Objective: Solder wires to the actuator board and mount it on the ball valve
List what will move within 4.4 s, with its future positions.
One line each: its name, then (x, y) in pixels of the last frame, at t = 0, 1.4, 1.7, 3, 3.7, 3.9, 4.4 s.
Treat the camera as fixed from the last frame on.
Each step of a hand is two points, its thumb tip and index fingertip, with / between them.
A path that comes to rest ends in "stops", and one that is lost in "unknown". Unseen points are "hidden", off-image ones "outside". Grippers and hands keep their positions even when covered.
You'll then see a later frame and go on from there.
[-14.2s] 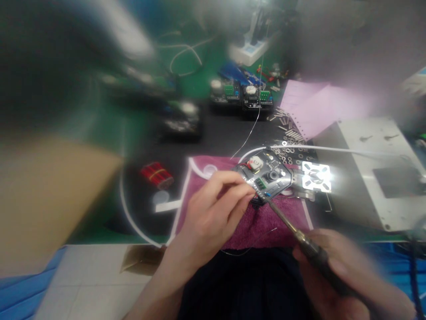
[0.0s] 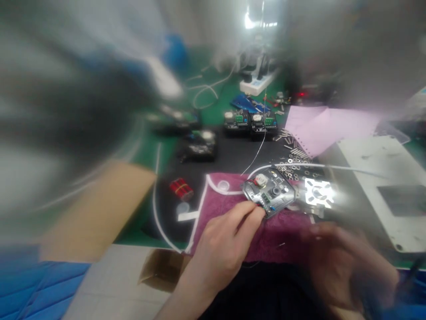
soldering iron with black handle: (336, 253) (338, 236) (337, 234) (323, 223) (346, 234) (319, 232) (308, 224)
left hand: (252, 224)/(264, 209) (257, 211)/(262, 210) (261, 210)/(264, 206) (251, 216)/(258, 217) (261, 215)/(272, 210) (259, 215)/(272, 210) (259, 214)/(266, 211)
right hand: (328, 248)/(309, 234) (314, 234)/(318, 224) (317, 235)/(320, 224) (306, 228)/(304, 218) (319, 247)/(328, 239) (291, 253)/(306, 244) (282, 240)/(279, 230)

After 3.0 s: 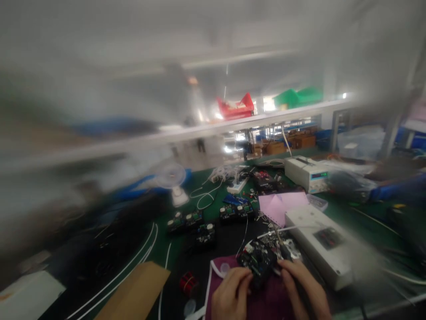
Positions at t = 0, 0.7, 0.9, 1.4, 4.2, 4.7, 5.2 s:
soldering iron with black handle: (290, 264) (291, 258) (281, 263) (279, 265) hidden hidden (308, 271)
left hand: (247, 275)/(254, 278) (256, 276)/(261, 268) (255, 278)/(261, 268) (255, 278)/(258, 271) (254, 281)/(257, 274) (254, 281)/(257, 273) (243, 277)/(240, 272)
right hand: (285, 275)/(279, 264) (290, 280)/(282, 262) (279, 298)/(270, 267) (275, 295)/(263, 273) unknown

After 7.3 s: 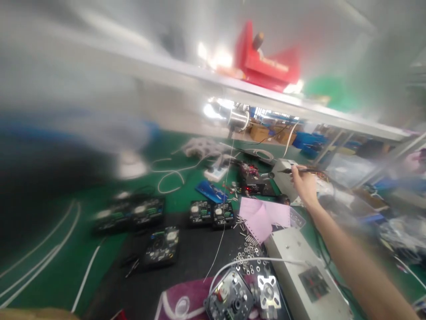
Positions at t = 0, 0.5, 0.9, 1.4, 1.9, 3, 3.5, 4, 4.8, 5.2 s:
soldering iron with black handle: (303, 171) (285, 174) (271, 177) stops
black actuator with circuit board: (230, 298) (230, 298) (236, 305) (228, 293) (219, 304) (204, 275) (226, 283) (205, 282) (210, 284) (217, 283)
steel ball valve with square flange: (268, 293) (268, 293) (268, 293) (268, 293) (268, 293) (269, 309) outside outside outside outside

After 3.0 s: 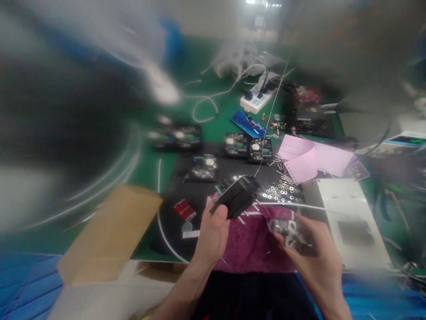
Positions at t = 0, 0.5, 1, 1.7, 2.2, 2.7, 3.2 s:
black actuator with circuit board: (236, 197) (256, 210) (238, 204) (242, 206) (249, 207) (264, 218) (228, 217)
steel ball valve with square flange: (293, 234) (263, 246) (257, 235) (258, 235) (259, 238) (258, 236) (257, 234)
left hand: (223, 203)/(230, 189) (261, 235)/(237, 192) (218, 206)/(229, 192) (232, 213)/(229, 195) (249, 224)/(232, 198) (270, 245)/(246, 203) (200, 227)/(233, 202)
right hand: (280, 233)/(294, 216) (252, 242)/(258, 228) (250, 244)/(261, 215) (250, 244)/(259, 221) (249, 243)/(261, 222) (255, 240)/(258, 226) (247, 251)/(258, 216)

